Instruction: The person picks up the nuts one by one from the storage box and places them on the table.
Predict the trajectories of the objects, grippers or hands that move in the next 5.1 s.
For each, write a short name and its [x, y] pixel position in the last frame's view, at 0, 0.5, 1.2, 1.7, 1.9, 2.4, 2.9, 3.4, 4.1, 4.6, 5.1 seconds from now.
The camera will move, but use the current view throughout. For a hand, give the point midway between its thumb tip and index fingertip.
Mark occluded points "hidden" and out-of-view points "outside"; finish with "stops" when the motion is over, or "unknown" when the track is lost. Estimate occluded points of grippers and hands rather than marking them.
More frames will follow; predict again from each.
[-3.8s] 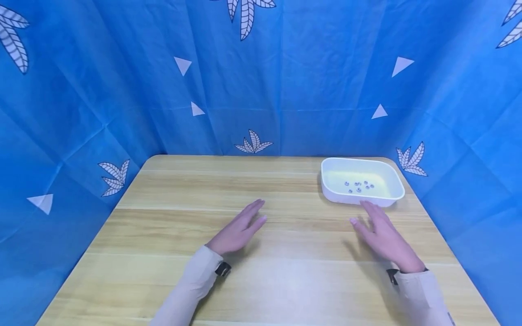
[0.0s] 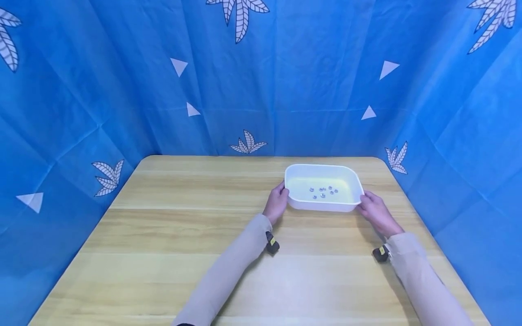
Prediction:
white plastic storage box: [324, 187] [312, 189] [302, 190] stops
left hand: [284, 183] [272, 186] [261, 188] stops
right hand: [356, 193] [345, 195] [335, 196] [336, 188] [336, 183] stops

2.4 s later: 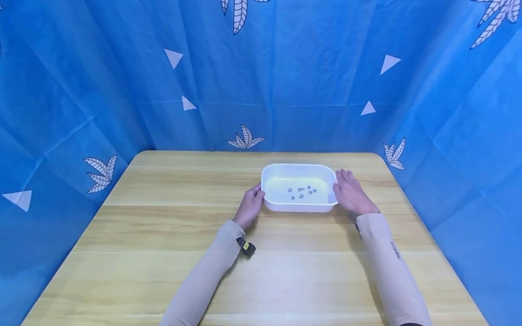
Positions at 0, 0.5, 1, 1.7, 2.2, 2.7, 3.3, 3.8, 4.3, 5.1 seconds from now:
left hand: [261, 186] [261, 185] [261, 185] [261, 185] [262, 186] [262, 186] [251, 180] [253, 175] [268, 176] [284, 183]

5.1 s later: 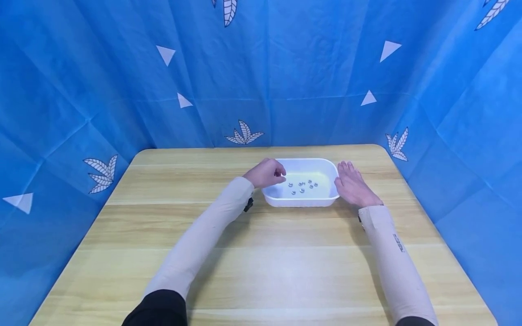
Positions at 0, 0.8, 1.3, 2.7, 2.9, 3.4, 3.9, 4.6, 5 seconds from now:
left hand: [282, 178] [289, 183] [289, 184] [291, 187] stops

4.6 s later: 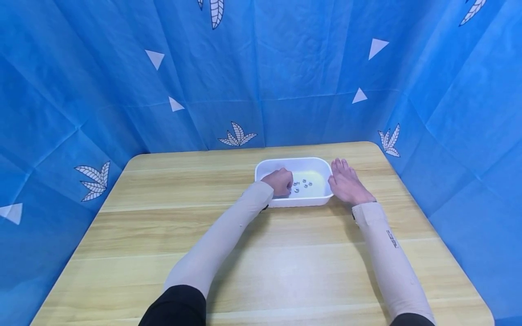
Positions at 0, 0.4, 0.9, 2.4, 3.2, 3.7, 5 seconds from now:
small metal nut: hidden hidden hidden [286, 182] [278, 178] [274, 176] [254, 173]
left hand: [287, 191] [287, 191] [285, 189] [283, 183] [275, 179] [270, 177] [250, 173]

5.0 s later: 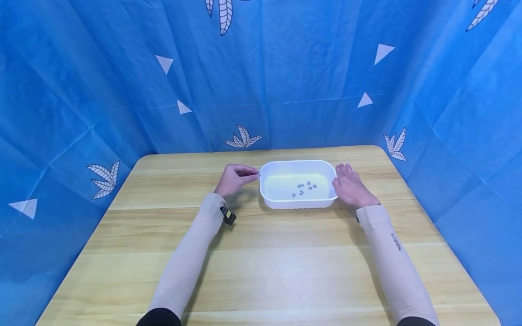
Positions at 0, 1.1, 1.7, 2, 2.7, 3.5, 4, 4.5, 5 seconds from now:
small metal nut: [259, 175] [242, 179] [236, 179] [235, 181] [234, 187] [232, 191] stops
left hand: [255, 175] [237, 179] [232, 180] [231, 182] [230, 188] [228, 192] [228, 193] [228, 192] [228, 182]

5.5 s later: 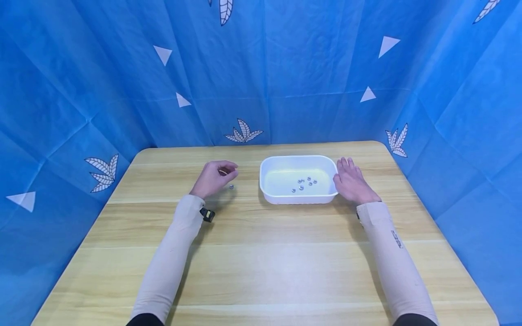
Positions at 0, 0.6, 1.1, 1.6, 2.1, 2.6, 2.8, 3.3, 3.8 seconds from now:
left hand: [235, 171] [242, 170] [254, 168] [270, 175] [281, 182] [288, 187] [289, 190] stops

